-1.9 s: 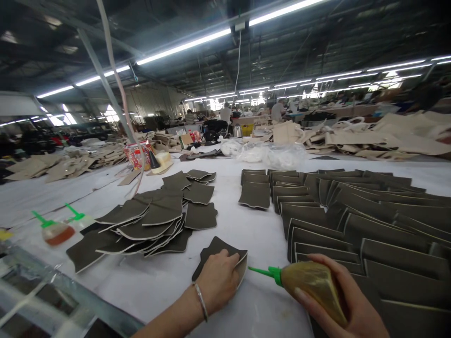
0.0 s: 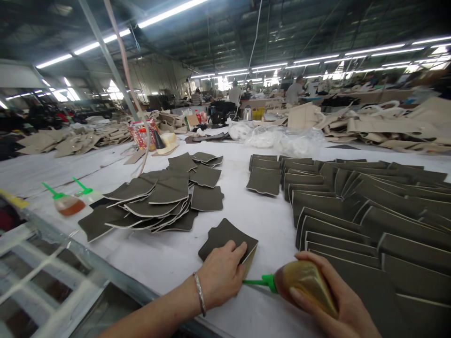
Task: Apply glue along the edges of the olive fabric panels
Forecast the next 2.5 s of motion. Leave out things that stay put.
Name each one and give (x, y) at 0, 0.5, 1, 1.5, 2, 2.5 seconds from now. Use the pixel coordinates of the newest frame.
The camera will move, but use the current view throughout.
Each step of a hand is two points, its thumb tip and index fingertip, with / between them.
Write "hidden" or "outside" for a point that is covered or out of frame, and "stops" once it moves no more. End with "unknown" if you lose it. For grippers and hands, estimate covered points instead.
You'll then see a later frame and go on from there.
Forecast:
amber glue bottle with green nozzle: (303, 285) (308, 283) (305, 288) (310, 270) (307, 259) (311, 271)
right hand: (297, 284)/(297, 259) (299, 285)/(301, 260) (297, 288)/(299, 262) (301, 273)/(306, 250) (301, 262)/(306, 242) (303, 268)/(306, 247)

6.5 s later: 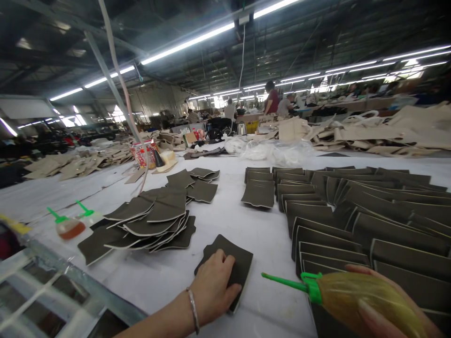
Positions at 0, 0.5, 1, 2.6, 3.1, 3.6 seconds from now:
left hand: (234, 286)/(234, 270) (238, 286)/(239, 268) (232, 269)/(238, 267) (233, 274)/(243, 260) stops

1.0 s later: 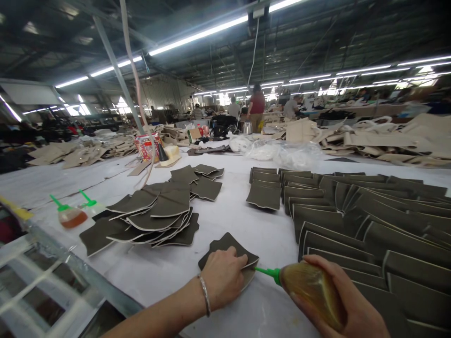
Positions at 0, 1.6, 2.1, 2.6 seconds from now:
left hand: (237, 271)/(243, 269) (238, 276)/(248, 261) stops

